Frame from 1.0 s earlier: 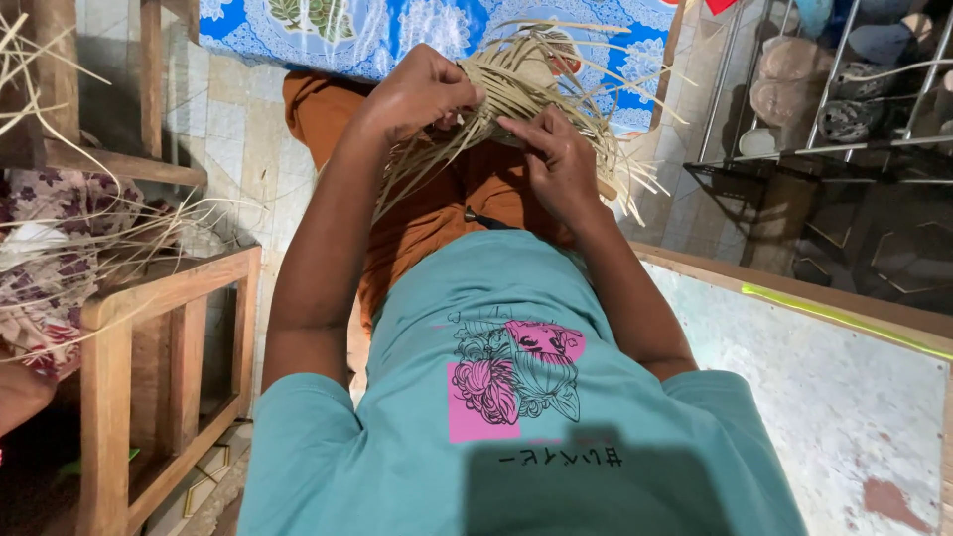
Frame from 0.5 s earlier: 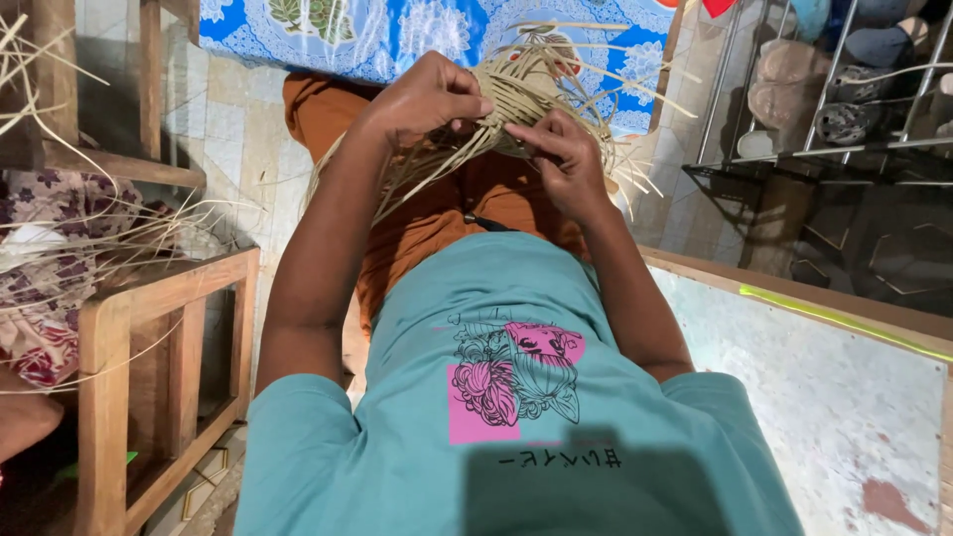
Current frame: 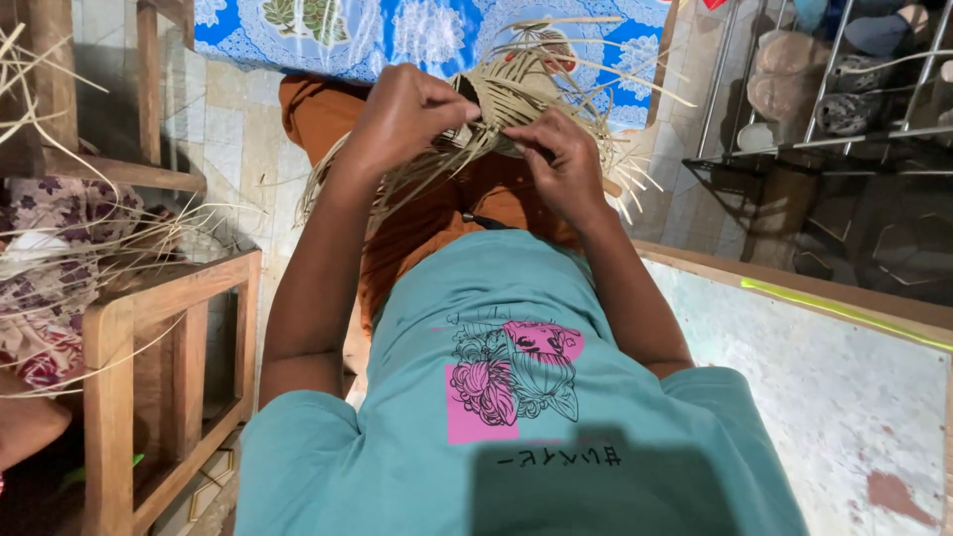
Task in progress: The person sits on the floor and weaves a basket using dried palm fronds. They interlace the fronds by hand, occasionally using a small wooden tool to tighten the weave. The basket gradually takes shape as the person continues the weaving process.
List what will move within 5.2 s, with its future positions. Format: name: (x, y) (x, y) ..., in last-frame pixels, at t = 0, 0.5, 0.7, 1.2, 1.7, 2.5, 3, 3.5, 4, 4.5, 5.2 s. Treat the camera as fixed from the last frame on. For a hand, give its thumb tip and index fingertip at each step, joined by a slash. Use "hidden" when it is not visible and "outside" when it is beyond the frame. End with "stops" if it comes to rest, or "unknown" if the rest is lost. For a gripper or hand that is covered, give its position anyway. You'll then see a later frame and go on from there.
small wooden tool: (609, 186) (605, 188) (600, 188) (600, 185) (602, 182) (612, 194) (631, 214) (707, 275) (659, 237) (603, 193) (613, 202)
left hand: (480, 112)/(477, 115) (442, 136)/(444, 140) (453, 136)/(457, 129) (475, 133)/(472, 129) (486, 137)/(467, 134) (461, 136)/(452, 120) (476, 111)/(427, 120) (472, 105)/(448, 134) (477, 109)/(429, 125) (475, 118)/(453, 141) (479, 119)/(464, 141)
right hand: (520, 144)/(508, 131) (515, 147)/(506, 134) (510, 144)/(501, 135) (509, 148)/(498, 136) (514, 150)/(497, 138) (546, 167)/(494, 132) (571, 182)/(517, 144) (651, 225)/(620, 198) (687, 206)/(701, 201) (522, 156)/(485, 129) (524, 157)/(490, 128)

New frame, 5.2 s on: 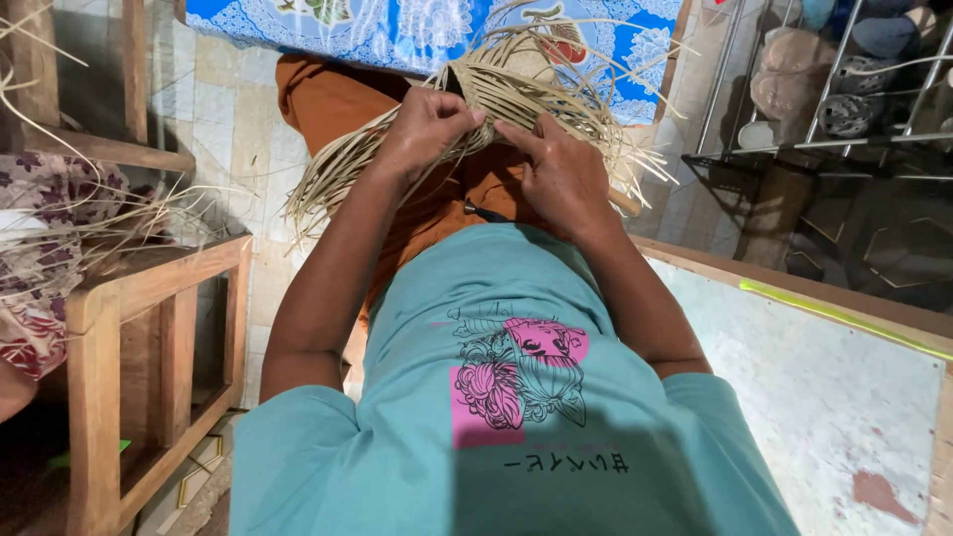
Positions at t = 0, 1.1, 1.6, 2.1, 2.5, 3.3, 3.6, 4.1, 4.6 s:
partly woven palm frond basket: (499, 92) (511, 115) (518, 120) (518, 120) (517, 121) (519, 115) (521, 114) (520, 118) (512, 115)
small wooden tool: (621, 201) hidden (663, 191) (630, 212) (629, 211) (626, 209) (621, 208) (618, 201) (615, 200)
left hand: (486, 112)/(470, 134) (496, 121)/(446, 139) (509, 134)/(463, 146) (503, 147)/(486, 162) (495, 146)/(476, 159) (478, 127)/(501, 130) (499, 146)/(506, 152) (363, 297)/(362, 295) unknown
right hand: (531, 152)/(497, 121) (545, 161)/(510, 135) (559, 175)/(517, 148) (548, 169)/(524, 146) (549, 168)/(525, 150) (531, 155)/(526, 150) (527, 157)/(522, 151) (523, 151)/(517, 146) (519, 160)/(511, 152)

